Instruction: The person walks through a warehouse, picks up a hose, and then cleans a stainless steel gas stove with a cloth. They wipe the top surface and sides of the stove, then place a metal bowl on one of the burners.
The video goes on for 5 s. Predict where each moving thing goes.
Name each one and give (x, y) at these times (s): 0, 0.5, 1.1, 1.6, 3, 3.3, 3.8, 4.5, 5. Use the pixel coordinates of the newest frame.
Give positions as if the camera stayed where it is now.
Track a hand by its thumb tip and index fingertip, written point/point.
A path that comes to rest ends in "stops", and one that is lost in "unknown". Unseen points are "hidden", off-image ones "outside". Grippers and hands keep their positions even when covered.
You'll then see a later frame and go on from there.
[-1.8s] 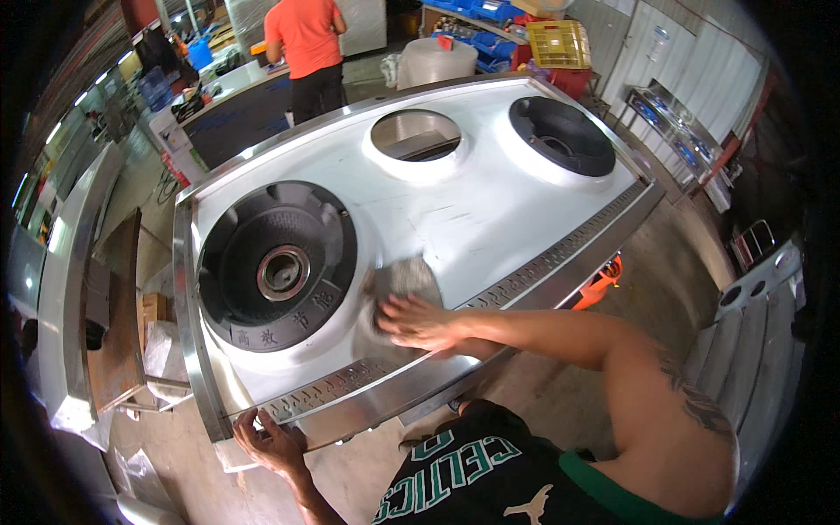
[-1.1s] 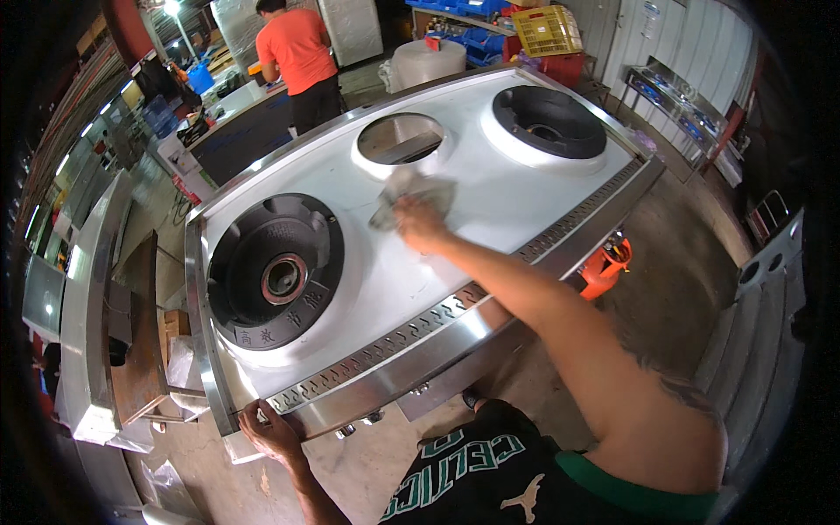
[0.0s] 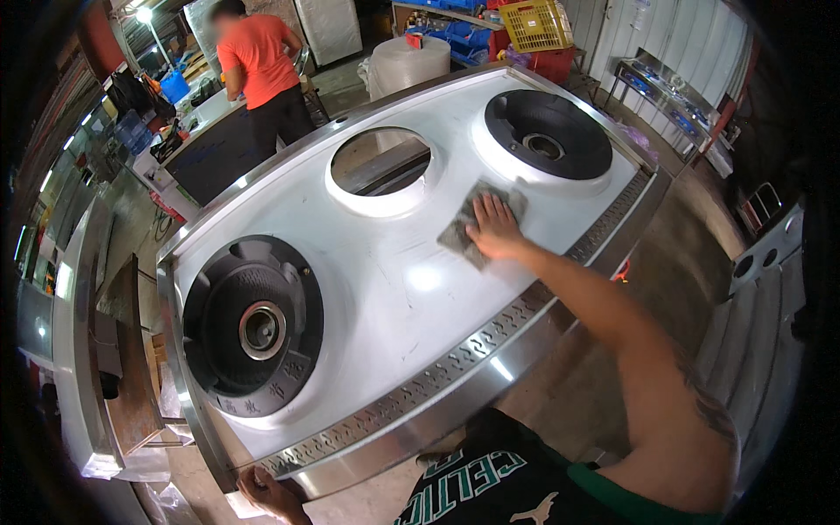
grey cleaning cloth: (482, 223) (439, 117) (457, 148) (397, 341) (193, 292) (197, 255) (269, 207) (270, 208) (208, 288)
left hand: (258, 470)/(253, 469) (261, 482)/(259, 483) (262, 484)/(257, 482) outside/(295, 524) (217, 464)/(214, 454) (191, 418)/(191, 410) (183, 345)/(187, 339) (198, 272)/(205, 267) (206, 250)/(215, 246)
right hand: (469, 226)/(480, 198) (409, 128)/(432, 106) (448, 157)/(446, 135) (393, 371)/(378, 343) (172, 293)/(187, 272) (189, 255)/(195, 244) (265, 202)/(273, 189) (268, 212)/(275, 196) (197, 292)/(202, 290)

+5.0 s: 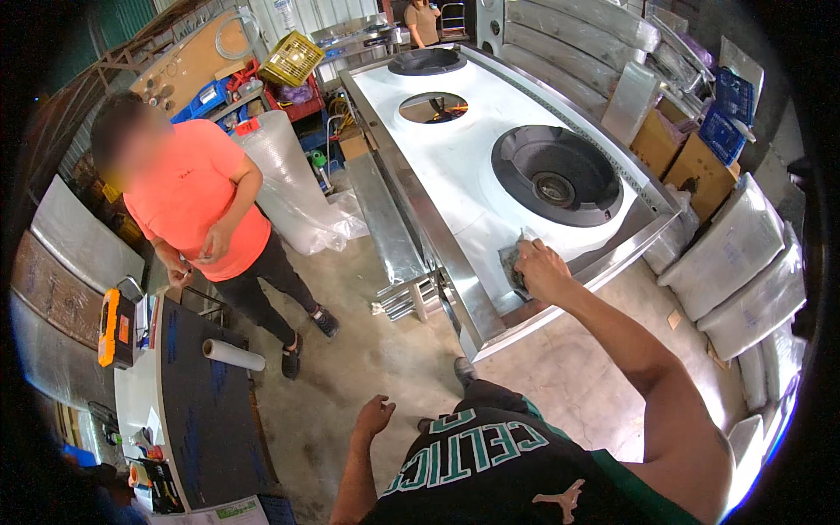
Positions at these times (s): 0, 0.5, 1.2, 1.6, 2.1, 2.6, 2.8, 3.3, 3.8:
grey cleaning cloth: (521, 264) (475, 217) (422, 157) (492, 251) (468, 154) (444, 155) (422, 154) (469, 216) (446, 156)
left hand: (394, 405)/(385, 399) (394, 405)/(383, 400) (400, 397)/(393, 399) (388, 416)/(384, 412) (390, 424)/(391, 431) (395, 464)/(398, 471) (381, 434)/(385, 437) (392, 407)/(393, 412) (404, 435)/(406, 443)
right hand: (529, 276)/(524, 273) (462, 227)/(463, 204) (410, 164)/(409, 155) (483, 268)/(471, 248) (455, 154)/(471, 140) (429, 152)/(446, 140) (414, 168)/(408, 155) (458, 242)/(453, 216) (429, 163)/(429, 148)

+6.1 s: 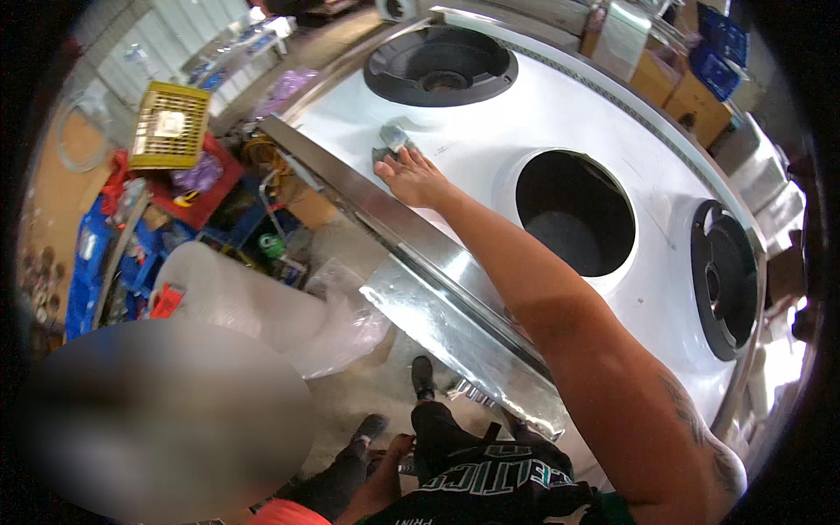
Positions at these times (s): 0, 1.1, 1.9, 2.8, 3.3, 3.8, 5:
grey cleaning cloth: (392, 147) (374, 144) (419, 154) (645, 347) (510, 251) (448, 157) (666, 355)
left hand: (414, 432)/(413, 432) (364, 390)/(363, 396) (361, 383)/(359, 386) (382, 351)/(380, 359) (375, 361)/(372, 369) (365, 371)/(365, 379) (483, 316)/(491, 292)
right hand: (381, 172)/(380, 160) (391, 171)/(390, 146) (392, 167)/(393, 157) (638, 340)/(634, 345) (468, 236)/(502, 231) (379, 151)/(412, 140) (692, 348)/(681, 350)

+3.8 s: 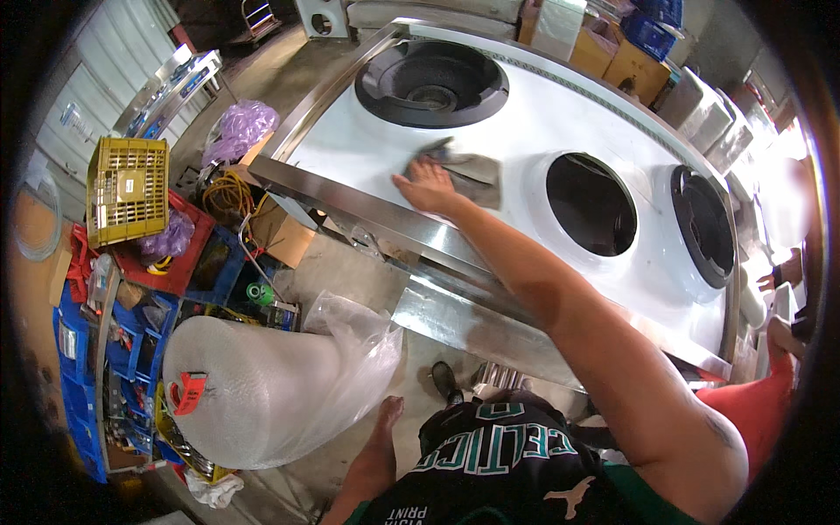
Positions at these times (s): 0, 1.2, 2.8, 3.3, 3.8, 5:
grey cleaning cloth: (459, 173) (694, 299) (604, 148) (525, 83) (635, 171) (720, 351)
left hand: (403, 393)/(404, 401) (560, 311)/(559, 289) (610, 150)/(606, 138) (539, 85)/(525, 72) (643, 193)/(640, 170) (705, 351)/(706, 349)
right hand: (393, 178)/(416, 161) (700, 287)/(691, 291) (678, 335)/(683, 334) (678, 336)/(681, 333) (677, 333)/(684, 327) (618, 410)/(625, 406)

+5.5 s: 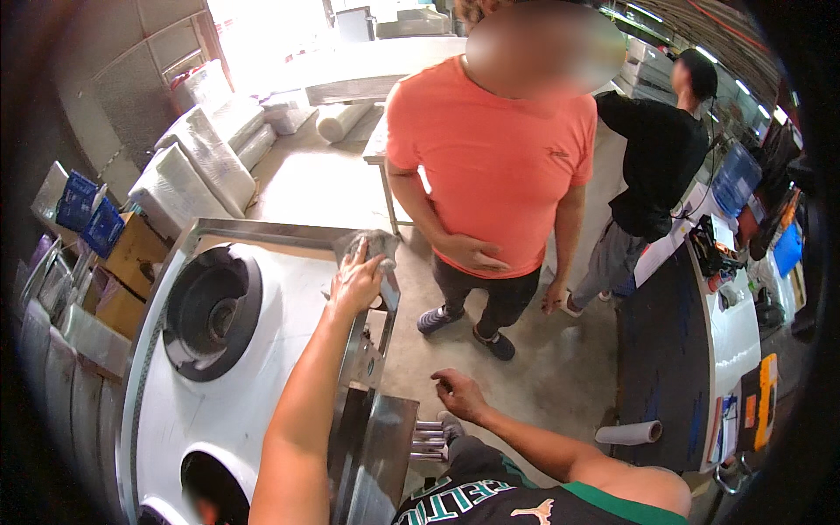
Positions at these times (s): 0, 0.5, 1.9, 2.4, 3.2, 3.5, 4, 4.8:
grey cleaning cloth: (365, 256) (300, 502) outside outside hidden hidden hidden hidden
left hand: (381, 272)/(381, 257) (325, 524)/(319, 506) outside/(340, 524) (408, 519)/(402, 510) (476, 412)/(463, 407) (493, 358)/(481, 354) (466, 274)/(458, 279) (370, 263)/(365, 272)
right hand: (439, 388)/(436, 378) (451, 436)/(448, 427) (475, 470)/(481, 471) (485, 456)/(496, 453) (537, 403)/(540, 406) (549, 384)/(548, 387) (545, 227)/(538, 235) (511, 147)/(514, 144)

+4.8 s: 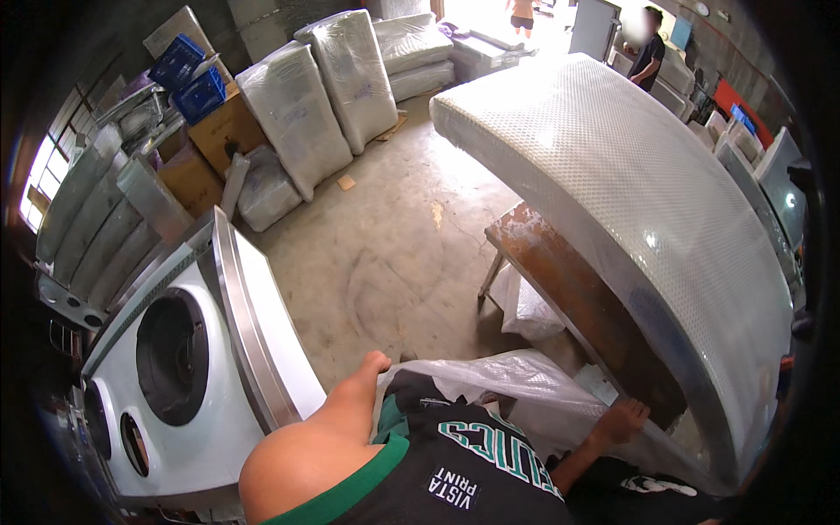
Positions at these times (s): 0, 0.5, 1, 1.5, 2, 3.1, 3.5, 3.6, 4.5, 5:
left hand: (389, 360)/(382, 359) (369, 296)/(362, 299) (334, 212)/(331, 219) (263, 221)/(263, 230) (242, 283)/(248, 290) (177, 331)/(183, 333) (143, 340)/(150, 342) (138, 343)/(144, 345) (139, 294)/(143, 291) (143, 307)/(149, 306)
right hand: (626, 403)/(633, 399) (551, 362)/(553, 365) (427, 251)/(428, 255) (364, 182)/(366, 183) (278, 175)/(281, 178) (147, 273)/(150, 274) (128, 306)/(131, 307) (125, 314)/(128, 315) (129, 349)/(130, 348) (115, 344)/(118, 348)

